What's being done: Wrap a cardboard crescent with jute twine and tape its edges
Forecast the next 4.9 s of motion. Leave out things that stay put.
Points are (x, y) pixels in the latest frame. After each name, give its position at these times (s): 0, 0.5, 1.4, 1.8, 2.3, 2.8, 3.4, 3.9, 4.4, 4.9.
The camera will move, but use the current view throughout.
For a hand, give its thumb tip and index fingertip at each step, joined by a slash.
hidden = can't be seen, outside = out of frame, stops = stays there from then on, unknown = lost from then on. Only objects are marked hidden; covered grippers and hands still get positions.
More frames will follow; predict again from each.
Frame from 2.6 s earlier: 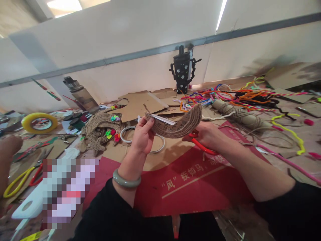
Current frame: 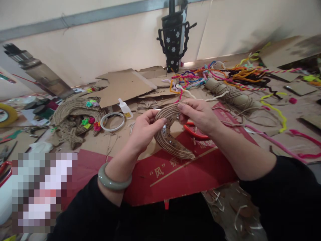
jute-wrapped cardboard crescent: (162, 133) (162, 120) (167, 112) (170, 112) (171, 111) (175, 113) (177, 114) (180, 112) (184, 107) (185, 105)
left hand: (170, 120)/(165, 116) (167, 118)/(164, 113) (166, 119)/(163, 112) (165, 119)/(163, 111) (165, 118)/(161, 110) (167, 123)/(165, 112) (167, 124)/(166, 114) (167, 125)/(168, 115) (167, 123)/(162, 123) (165, 122)/(162, 122)
right hand: (175, 105)/(179, 114) (175, 105)/(180, 105) (176, 111)/(171, 105) (176, 113)/(172, 107) (176, 111)/(174, 106) (175, 114)/(172, 109) (175, 115)/(172, 109) (175, 115)/(170, 108) (179, 107)/(176, 102) (180, 105)/(177, 100)

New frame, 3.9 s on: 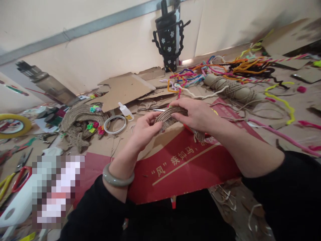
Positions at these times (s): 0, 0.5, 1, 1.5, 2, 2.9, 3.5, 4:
jute-wrapped cardboard crescent: (178, 111) (181, 105) (182, 104) (183, 104) (184, 104) (181, 109) (178, 109) (179, 109)
left hand: (166, 124)/(166, 115) (166, 122)/(161, 122) (164, 121)/(161, 122) (163, 118)/(160, 125) (165, 121)/(161, 126) (168, 125)/(168, 121) (164, 121)/(164, 118) (164, 121)/(164, 120)
right hand: (173, 114)/(168, 107) (177, 106)/(174, 101) (177, 104)/(175, 99) (178, 105)/(175, 99) (178, 105)/(174, 100) (174, 112)/(169, 106) (178, 102)/(171, 100) (178, 100)/(174, 103)

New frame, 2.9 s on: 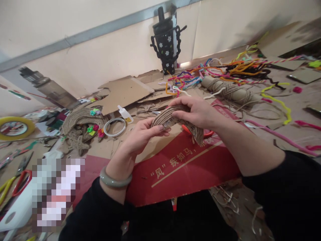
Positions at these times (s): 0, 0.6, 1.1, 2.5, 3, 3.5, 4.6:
jute-wrapped cardboard crescent: (179, 112) (175, 112) (176, 112) (168, 113) (164, 113) (164, 118) (170, 126)
left hand: (166, 127)/(166, 123) (162, 123)/(163, 120) (162, 123)/(162, 122) (152, 109)/(155, 116) (154, 114)/(155, 116) (157, 119)/(156, 115) (142, 104)/(141, 108)
right hand: (172, 114)/(167, 109) (175, 105)/(168, 103) (175, 103)/(171, 106) (175, 101)/(175, 110) (173, 120)/(168, 103) (172, 122)/(168, 109) (128, 155)/(123, 147)

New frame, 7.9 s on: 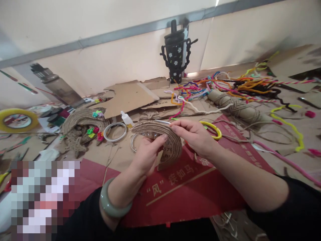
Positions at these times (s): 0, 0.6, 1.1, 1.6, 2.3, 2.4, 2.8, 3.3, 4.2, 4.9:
jute-wrapped cardboard crescent: (163, 131) (165, 135) (166, 133) (164, 131) (151, 128) (152, 129) (144, 127) (136, 124) (127, 122) (123, 123)
large scissors with red and yellow handles: (190, 129) (190, 129) (190, 129) (190, 129) (187, 129) (186, 129) (200, 103) (182, 127) (183, 135) (183, 135)
left hand: (169, 133)/(171, 130) (173, 137)/(175, 132) (169, 135)/(172, 132) (168, 134)/(170, 130) (152, 124)/(148, 123) (153, 125)/(149, 123) (144, 121)/(142, 121) (137, 120)/(137, 118) (129, 121)/(128, 118) (127, 122)/(127, 121)
right hand: (170, 128)/(167, 131) (171, 130)/(172, 136) (172, 127)/(172, 134) (170, 135)/(167, 135) unknown

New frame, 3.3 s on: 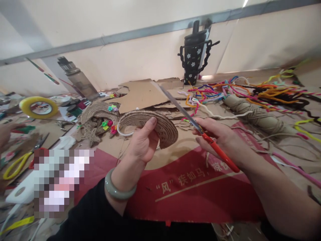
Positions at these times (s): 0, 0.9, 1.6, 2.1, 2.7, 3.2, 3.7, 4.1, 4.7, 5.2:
jute-wrapped cardboard crescent: (154, 121) (148, 119) (145, 119) (145, 120) (145, 119) (149, 120) (155, 121) (159, 123) (169, 124) (147, 115)
large scissors with red and yellow handles: (199, 129) (199, 137) (199, 138) (199, 138) (200, 137) (202, 138) (203, 136) (194, 132) (195, 134) (198, 136)
left hand: (158, 117)/(155, 116) (152, 117)/(148, 114) (150, 118)/(147, 117) (151, 117)/(147, 118) (156, 122)/(149, 114) (159, 121)/(153, 118) (165, 123)/(163, 119) (162, 117)/(160, 118) (183, 135)/(183, 132) (157, 116)/(154, 115)
right hand: (197, 138)/(186, 122) (198, 142)/(184, 131) (204, 140)/(188, 132) (197, 141)/(186, 131) (198, 139)/(187, 129) (200, 142)/(188, 132) (198, 142)/(191, 133) (185, 142)/(185, 128) (183, 140)/(184, 125) (188, 145)/(189, 128)

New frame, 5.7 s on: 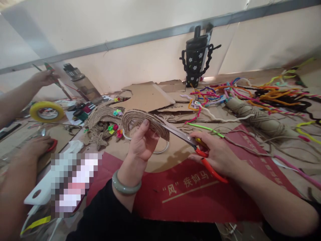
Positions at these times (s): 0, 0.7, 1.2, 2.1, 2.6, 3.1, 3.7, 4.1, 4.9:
large scissors with red and yellow handles: (196, 145) (195, 149) (195, 149) (199, 149) (199, 147) (200, 149) (201, 149) stops
left hand: (149, 116)/(148, 118) (148, 118)/(148, 119) (148, 118)/(146, 118) (155, 123)/(151, 120) (154, 125)/(151, 121) (159, 126)/(154, 122) (161, 127)/(159, 124) (162, 130)/(160, 124) (166, 132)/(167, 129)
right hand: (188, 154)/(188, 139) (186, 157)/(184, 142) (187, 157)/(185, 143) (190, 158)/(186, 140) (191, 159)/(188, 142) (192, 162)/(187, 143) stops

